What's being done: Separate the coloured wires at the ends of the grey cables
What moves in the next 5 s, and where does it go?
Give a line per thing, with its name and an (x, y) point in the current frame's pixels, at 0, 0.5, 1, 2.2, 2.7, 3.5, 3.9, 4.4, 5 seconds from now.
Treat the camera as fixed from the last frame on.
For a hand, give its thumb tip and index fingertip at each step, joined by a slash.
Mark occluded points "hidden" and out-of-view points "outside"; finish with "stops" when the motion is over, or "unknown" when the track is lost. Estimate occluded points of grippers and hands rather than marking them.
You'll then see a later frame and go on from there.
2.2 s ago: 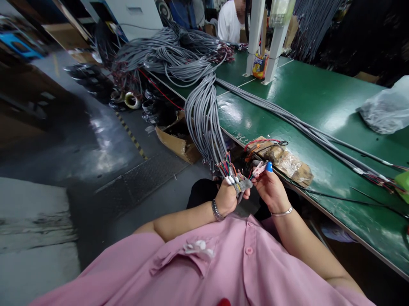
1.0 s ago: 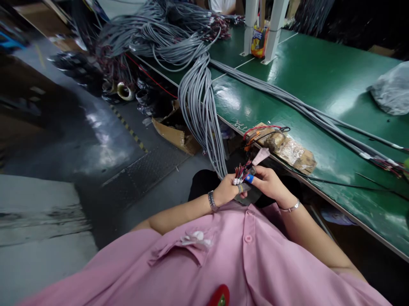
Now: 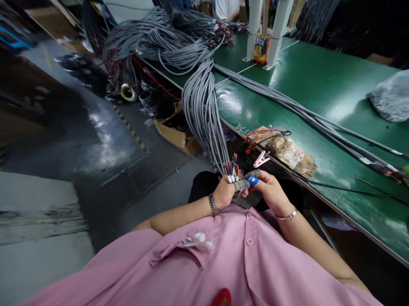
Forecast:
bunch of grey cables with coloured wire ends: (233, 175) (229, 173) (233, 165) (232, 166) (233, 166) (231, 168) (228, 169) (229, 170) (233, 167)
left hand: (249, 181)/(247, 190) (247, 178)/(245, 184) (251, 175)/(249, 179) (248, 172)/(249, 176) (249, 175)/(248, 178) (249, 171)/(249, 176) (244, 173)/(245, 179) (247, 174)/(247, 179) (251, 171)/(249, 179)
right hand: (250, 179)/(249, 182) (258, 172)/(257, 178) (272, 157)/(259, 164) (270, 156)/(258, 160) (273, 154)/(259, 159) stops

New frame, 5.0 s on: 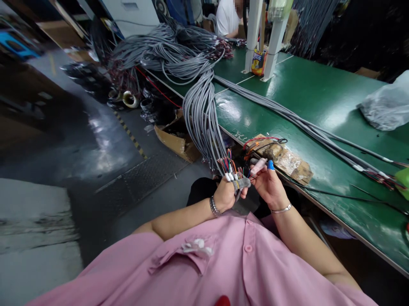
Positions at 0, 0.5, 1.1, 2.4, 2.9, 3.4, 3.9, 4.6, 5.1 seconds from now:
bunch of grey cables with coloured wire ends: (231, 173) (231, 181) (237, 182) (229, 178) (227, 175) (230, 175) (232, 175) (230, 172) (232, 169)
left hand: (248, 178)/(247, 186) (247, 186)/(244, 195) (253, 192)/(246, 197) (244, 185)/(244, 192) (244, 180)/(243, 187) (248, 179)/(248, 187) (249, 180)/(248, 188) (245, 181)/(245, 186) (247, 178)/(247, 183)
right hand: (269, 162)/(258, 166) (260, 180)/(252, 187) (256, 181)/(254, 186) (246, 179)/(248, 183) (263, 166)/(257, 171) (267, 162)/(259, 168) (267, 161)/(260, 168) (267, 163)/(256, 165) (265, 163)/(258, 164)

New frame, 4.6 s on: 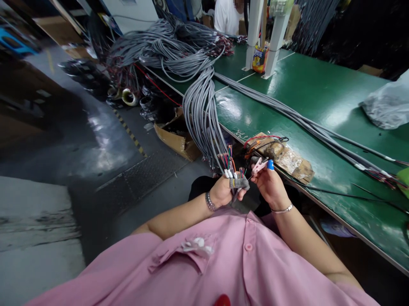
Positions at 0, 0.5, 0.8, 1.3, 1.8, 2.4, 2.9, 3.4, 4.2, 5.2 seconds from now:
bunch of grey cables with coloured wire ends: (231, 171) (232, 168) (232, 168) (230, 172) (228, 174) (232, 182) (232, 183) (221, 178) (232, 186) (226, 176)
left hand: (246, 180)/(246, 185) (248, 177)/(248, 182) (247, 177)/(248, 182) (244, 181)/(245, 186) (244, 182)/(248, 184) (248, 196)/(250, 187) (250, 192)/(250, 196) (238, 181)/(242, 181) (246, 197)/(247, 194) (245, 180)/(242, 185)
right hand: (268, 162)/(257, 164) (266, 162)/(259, 163) (266, 162)/(259, 164) (271, 164)/(258, 168) (266, 174)/(258, 177) (245, 186)/(246, 184) (250, 185)/(250, 186) (268, 182)/(268, 180) (249, 190)/(247, 189) (248, 186)/(250, 188)

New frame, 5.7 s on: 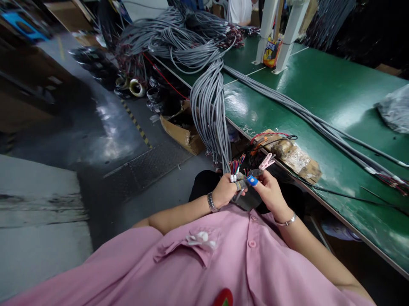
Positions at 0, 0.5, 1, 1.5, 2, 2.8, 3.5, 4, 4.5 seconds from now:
bunch of grey cables with coloured wire ends: (235, 174) (235, 175) (233, 174) (233, 175) (230, 174) (238, 163) (245, 162) (239, 165) (241, 163)
left hand: (251, 182)/(247, 186) (251, 183)/(248, 186) (250, 181)/(247, 185) (251, 181)/(248, 185) (247, 178)/(244, 182) (249, 177)/(247, 178) (257, 177)/(254, 178) stops
right hand: (249, 178)/(252, 177) (249, 177)/(251, 179) (251, 178)/(252, 179) (250, 178)/(252, 180) (251, 181)/(252, 181) (275, 161)/(265, 167) (279, 157)/(267, 163) stops

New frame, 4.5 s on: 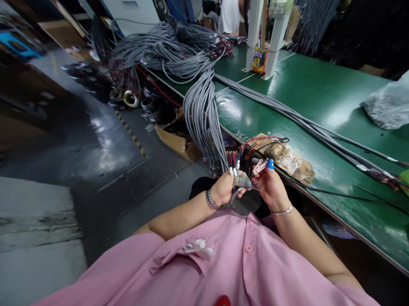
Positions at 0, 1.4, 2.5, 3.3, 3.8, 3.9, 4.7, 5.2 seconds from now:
bunch of grey cables with coloured wire ends: (234, 169) (232, 171) (231, 172) (224, 176) (229, 175) (229, 176) (231, 183) (231, 180)
left hand: (249, 180)/(247, 184) (249, 180)/(246, 185) (250, 179)/(248, 183) (243, 180)/(243, 184) (248, 178)/(247, 182) (249, 179)/(247, 183) (249, 189)/(245, 192) (248, 185)/(246, 189)
right hand: (269, 160)/(258, 168) (271, 162)/(260, 167) (268, 162)/(260, 166) (271, 162)/(260, 166) (268, 161)/(260, 165) (267, 160)/(259, 164) (252, 183)/(251, 183) (254, 186)/(252, 183)

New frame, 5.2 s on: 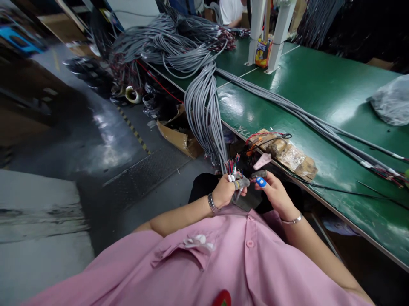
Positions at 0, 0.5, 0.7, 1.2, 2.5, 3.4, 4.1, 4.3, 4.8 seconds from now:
left hand: (250, 180)/(247, 184) (252, 186)/(250, 190) (250, 181)/(248, 185) (244, 177)/(245, 179) (242, 175)/(241, 178) (250, 175)/(247, 179) (246, 178)/(245, 181) (249, 175)/(246, 178) (250, 176)/(248, 180)
right hand: (255, 181)/(253, 178) (250, 181)/(252, 182) (250, 177)/(252, 180) (250, 179)/(253, 181) (248, 182)/(250, 184) (274, 157)/(259, 164) (271, 158)/(260, 163) stops

